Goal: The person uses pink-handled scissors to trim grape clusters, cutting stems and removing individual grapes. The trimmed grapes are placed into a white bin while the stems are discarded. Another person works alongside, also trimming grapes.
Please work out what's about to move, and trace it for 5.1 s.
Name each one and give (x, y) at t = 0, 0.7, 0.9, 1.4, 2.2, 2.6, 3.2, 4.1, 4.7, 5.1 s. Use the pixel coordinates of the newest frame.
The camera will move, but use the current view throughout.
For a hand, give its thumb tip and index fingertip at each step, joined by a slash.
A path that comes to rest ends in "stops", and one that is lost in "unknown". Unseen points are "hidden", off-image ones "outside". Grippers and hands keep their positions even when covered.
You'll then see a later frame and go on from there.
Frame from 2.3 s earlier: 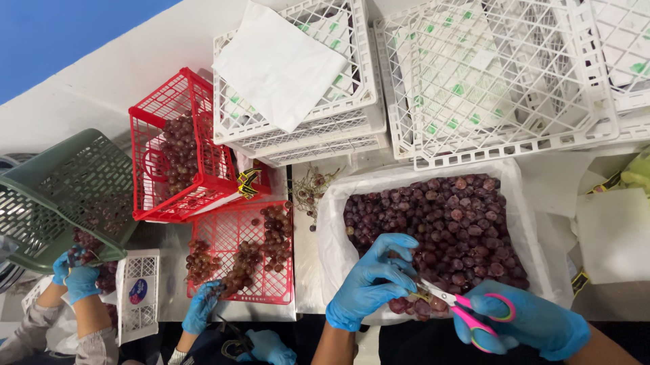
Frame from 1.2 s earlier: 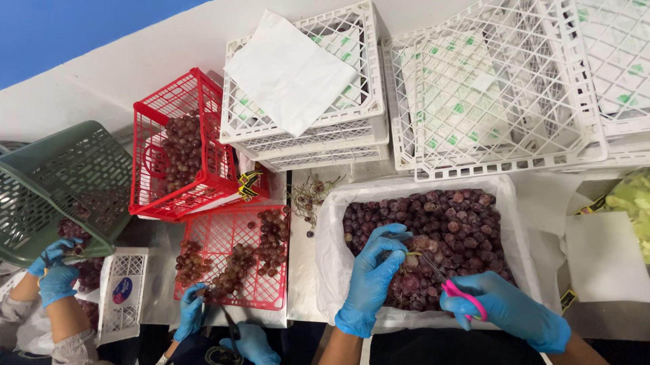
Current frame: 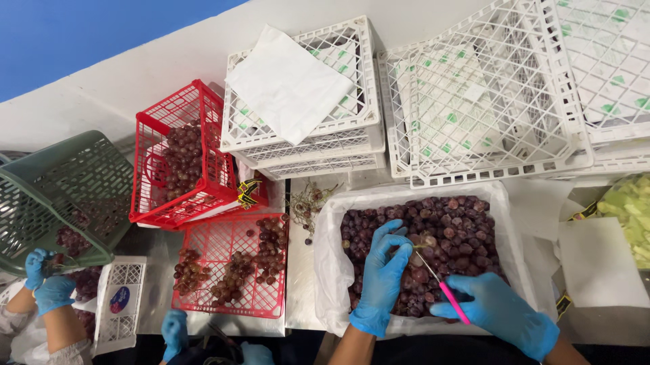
pink-handled scissors: (443, 286) (444, 286) (441, 273) (462, 252) (442, 273) (436, 276) (436, 277) (436, 280) (440, 270) (460, 288)
red grape cluster: (418, 269) (416, 260) (415, 257) (415, 261) (401, 264) stops
left hand: (410, 248)/(410, 248) (395, 238)/(398, 238) (396, 242)/(398, 245) (398, 242)/(397, 245) (387, 266)/(377, 263) (374, 256)/(376, 256) (381, 254)/(380, 257) (354, 249)/(361, 257) (359, 248)/(367, 256) (355, 246)/(366, 254)
right hand: (435, 310)/(453, 302) (435, 306)/(443, 304) (432, 288)/(439, 293) (446, 261)/(451, 249) (426, 284)/(429, 276) (423, 288)/(423, 288) (419, 286)/(420, 292) (436, 298)/(425, 294) (436, 289)/(432, 287) (474, 319)/(465, 308)

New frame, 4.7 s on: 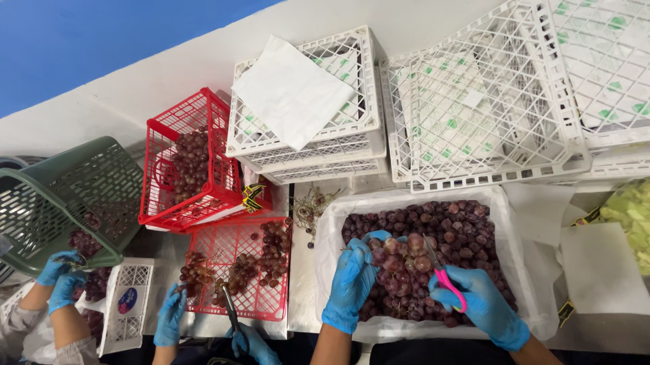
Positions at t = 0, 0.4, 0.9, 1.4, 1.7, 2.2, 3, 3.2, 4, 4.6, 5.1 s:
pink-handled scissors: (441, 275) (460, 292) (446, 289) (470, 266) (473, 278) (470, 286) (466, 286) (463, 287) (463, 272) (462, 274) (454, 267)
red grape cluster: (404, 267) (400, 270) (405, 268) (420, 263) (430, 265) (426, 255) (428, 261) (437, 267) (449, 257) (447, 256) (443, 255)
left hand: (359, 251)/(367, 260) (354, 249)/(366, 257) (367, 247)/(377, 256) (392, 240)/(399, 247) (403, 243)/(405, 250) (385, 240)/(392, 243) (408, 242)/(412, 246) (416, 244)/(422, 249) (433, 249)/(432, 260) (431, 248)/(435, 250) (431, 246)/(435, 254)
right hand: (437, 293)/(433, 291) (474, 323)/(465, 312) (452, 315)/(450, 307) (460, 276)/(457, 278) (458, 282)/(455, 288) (473, 317)/(463, 312) (463, 306)/(467, 312) (451, 296)/(464, 315) (450, 290)/(475, 285) (445, 287)/(468, 288) (435, 274)/(450, 285)

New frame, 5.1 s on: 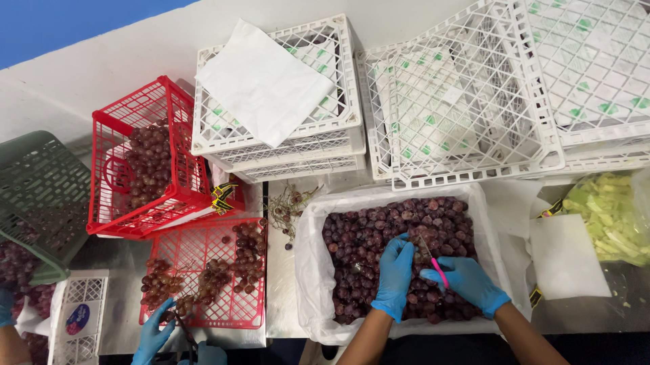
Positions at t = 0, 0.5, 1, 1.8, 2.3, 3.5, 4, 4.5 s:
pink-handled scissors: (435, 263) (433, 260) (443, 261) (434, 250) (451, 254) (432, 250) (458, 251) (467, 267)
left hand: (410, 242)/(415, 249) (406, 237)/(407, 247) (403, 235)/(410, 237) (409, 234)/(410, 239) (404, 234)/(413, 227) (377, 237)/(384, 233) (390, 243)/(371, 222) (430, 253)/(413, 243)
right hand: (416, 270)/(431, 280) (413, 268)/(435, 268) (428, 275)/(449, 275) (416, 267)/(448, 261) (431, 266)/(442, 269) (412, 255)/(418, 267) (441, 254)/(444, 267) (448, 270)/(454, 283)

